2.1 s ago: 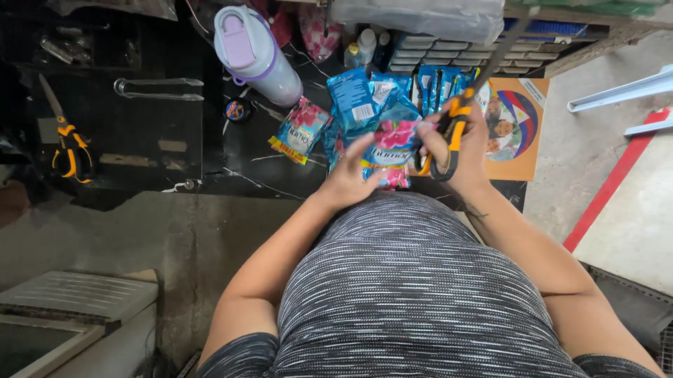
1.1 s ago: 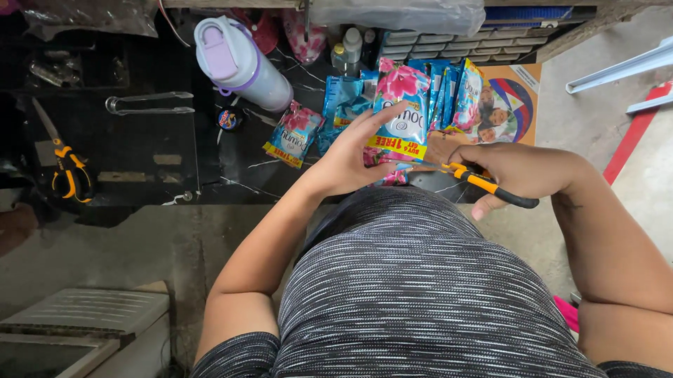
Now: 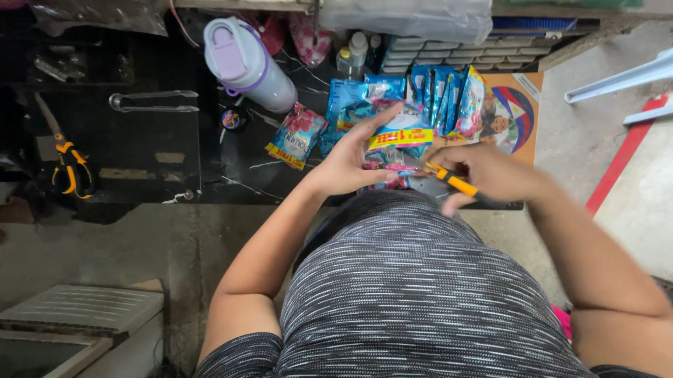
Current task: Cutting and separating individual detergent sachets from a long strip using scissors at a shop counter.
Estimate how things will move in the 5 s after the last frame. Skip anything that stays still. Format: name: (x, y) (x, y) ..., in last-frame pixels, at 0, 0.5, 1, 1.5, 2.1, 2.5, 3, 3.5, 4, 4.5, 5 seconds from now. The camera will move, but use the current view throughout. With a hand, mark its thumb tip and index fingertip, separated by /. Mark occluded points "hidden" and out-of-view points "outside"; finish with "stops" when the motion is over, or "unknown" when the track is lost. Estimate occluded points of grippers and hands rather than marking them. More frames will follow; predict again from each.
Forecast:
orange and black scissors: (442, 174) (422, 160) (472, 114) (498, 149) (461, 177) (452, 178) (442, 181) (456, 132) (464, 109) (500, 135) (460, 138)
short Downy sachet strip: (397, 147) (375, 176) (391, 145) (381, 101) (400, 126) (389, 130) (388, 145) (395, 155) (387, 148) (270, 147) (261, 150)
blue floral Downy sachet: hidden (360, 129) (302, 132) (293, 143) (293, 143) (293, 143) (293, 143) hidden hidden hidden hidden
left hand: (400, 174)/(400, 107) (360, 165)/(356, 122) (314, 151)/(303, 137) (374, 149)/(372, 103) (387, 167)/(394, 109) (385, 169)/(393, 107) (387, 170)/(398, 106) (293, 145)/(290, 133) (379, 155)/(373, 131) (315, 156)/(289, 132) (313, 155)/(299, 135)
right hand: (446, 222)/(427, 170) (395, 173)/(403, 156) (423, 143)/(445, 121) (470, 186)/(477, 149) (469, 215)/(443, 183) (459, 217)/(445, 187) (441, 225)/(430, 185) (415, 162)/(428, 142) (422, 144)/(440, 117) (476, 137)/(495, 125) (464, 135)/(468, 131)

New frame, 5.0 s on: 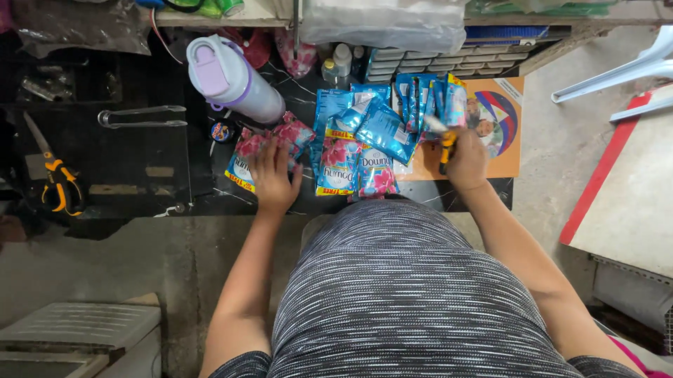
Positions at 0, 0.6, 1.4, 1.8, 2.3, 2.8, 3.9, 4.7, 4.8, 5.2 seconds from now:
orange and black scissors: (447, 142) (443, 162) (480, 125) (479, 121) (532, 78) (480, 193) (453, 183) (448, 156) (455, 146) (498, 114)
short Downy sachet strip: (250, 160) (258, 173) (258, 173) (258, 173) (258, 173) (258, 173) (258, 173) hidden hidden hidden
long Downy sachet strip: (355, 131) (385, 133) (369, 230) hidden hidden hidden hidden (299, 179) (273, 192) (309, 188)
blue floral Downy sachet: hidden hidden hidden hidden hidden hidden hidden (287, 150) (276, 160) (269, 166)
left hand: (303, 163)/(288, 143) (378, 121)/(384, 117) (352, 123)/(356, 91) (397, 158)/(362, 120) (389, 158)/(402, 139) (392, 163)/(393, 113) (403, 171)/(407, 119) (283, 165)/(280, 160) (272, 167)/(256, 161) (357, 184)/(315, 143)
right hand: (451, 138)/(454, 135) (428, 163)/(444, 156) (432, 135)/(461, 115) (459, 136)/(467, 119) (474, 111)/(514, 65) (489, 244)/(468, 198) (455, 230)/(444, 189) (410, 166)/(426, 150) (410, 156)/(432, 143) (434, 119)/(474, 109)

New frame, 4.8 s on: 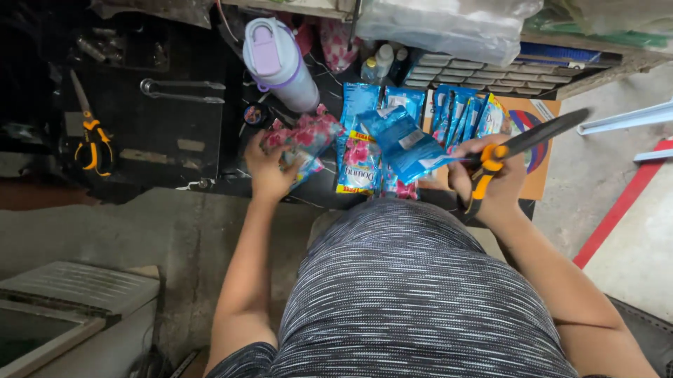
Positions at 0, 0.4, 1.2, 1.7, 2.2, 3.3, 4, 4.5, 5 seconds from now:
orange and black scissors: (496, 155) (565, 123) (531, 209) (505, 200) (489, 193) (477, 172) (526, 145) (519, 202) (486, 204)
long Downy sachet strip: (405, 145) (428, 139) (481, 104) (491, 114) (484, 118) (405, 171) (412, 152) (421, 141) (442, 146)
blue floral Downy sachet: hidden hidden hidden hidden hidden (359, 116) (262, 144) stops
left hand: (301, 155)/(286, 147) (391, 180)/(360, 133) (436, 155)/(453, 108) (440, 159)/(466, 115) (443, 168)/(462, 123) (352, 138)/(348, 115) (386, 179)/(357, 156) (413, 158)/(422, 120) (426, 164)/(446, 126)
right hand: (448, 160)/(473, 150) (495, 121)/(540, 116) (521, 259)/(504, 209) (500, 251)/(483, 197) (480, 242)/(479, 195) (441, 184)/(457, 166) (461, 149)/(499, 140) (507, 240)/(501, 194) (481, 249)/(471, 204)

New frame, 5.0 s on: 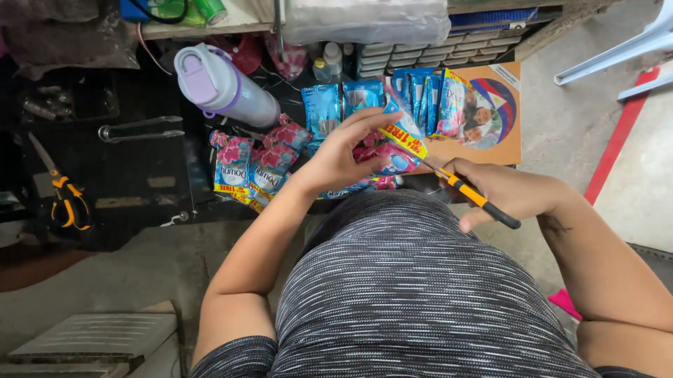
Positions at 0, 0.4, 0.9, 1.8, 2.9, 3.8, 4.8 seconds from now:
orange and black scissors: (457, 184) (452, 180) (441, 172) (453, 116) (453, 179) (438, 176) (430, 142)
long Downy sachet strip: (397, 136) (395, 132) (387, 155) (354, 155) (410, 104) (390, 129) (352, 160)
blue floral Downy sachet: hidden hidden (397, 131) (244, 171) (244, 171) (244, 171) hidden
left hand: (387, 158)/(396, 117) (387, 160)/(393, 114) (388, 168)/(389, 112) (322, 169)/(301, 146) (387, 152)/(388, 112) (391, 161)/(394, 109) (247, 170)/(237, 168)
right hand: (459, 230)/(444, 186) (451, 225)/(446, 186) (425, 218)/(425, 167) (402, 144)/(428, 117) (455, 221)/(435, 179) (433, 217)/(431, 177) (389, 161)/(409, 141)

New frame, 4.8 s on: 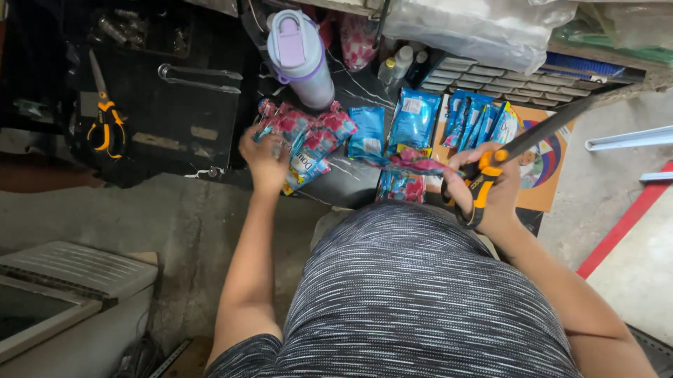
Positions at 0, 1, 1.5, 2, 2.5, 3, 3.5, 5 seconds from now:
orange and black scissors: (492, 164) (541, 211) (533, 206) (522, 201) (514, 202) (504, 180) (540, 145) (495, 207)
long Downy sachet strip: (408, 161) (450, 129) (465, 140) (461, 144) (461, 169) (435, 187) (442, 149) (474, 128)
blue floral Downy sachet: hidden hidden hidden hidden (482, 148) (379, 136) (296, 127) (296, 127)
left hand: (285, 145)/(278, 140) (445, 153)/(461, 107) (463, 165)/(485, 111) (459, 170)/(482, 114) (467, 191)/(489, 129) (378, 149)/(373, 135) (391, 174)/(374, 124) (448, 171)/(479, 123)
right hand: (445, 171)/(471, 157) (531, 260)/(524, 208) (525, 255)/(514, 203) (518, 247)/(517, 209) (511, 244)/(499, 203) (459, 194)/(473, 172) (469, 165)/(501, 149) (483, 250)/(486, 213)

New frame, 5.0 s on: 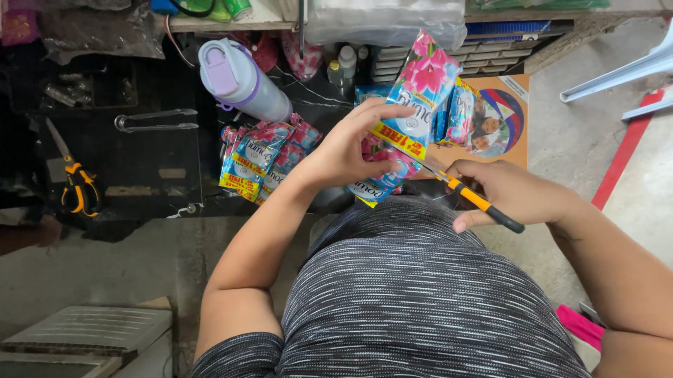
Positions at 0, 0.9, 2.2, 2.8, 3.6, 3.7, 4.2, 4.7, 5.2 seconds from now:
orange and black scissors: (456, 186) (455, 174) (465, 185) (458, 155) (449, 146) (447, 143) (468, 135) (480, 131) (537, 120)
folded Downy sachet strip: (346, 130) (346, 130) (376, 138) (381, 120) (409, 116) (407, 119) (428, 121) (428, 123) (436, 125)
blue floral Downy sachet: hidden (311, 156) (336, 125) (336, 125) (336, 125) (336, 125) (358, 142) (339, 111) (339, 111)
blue floral Downy sachet: hidden (303, 181) (312, 153) stops
left hand: (399, 163)/(411, 112) (335, 169)/(335, 143) (375, 106)/(355, 90) (370, 98)/(359, 89) (390, 106)/(384, 101) (397, 106)/(391, 100) (360, 161)/(367, 120) (406, 167)/(379, 119) (378, 146)/(382, 147)
right hand: (454, 231)/(451, 193) (450, 216)/(446, 182) (447, 209)/(456, 188) (429, 166)/(446, 149) (415, 150)/(439, 140) (413, 148)/(437, 138) (429, 146)/(454, 128) (436, 139)/(463, 130) (478, 119)/(514, 117)

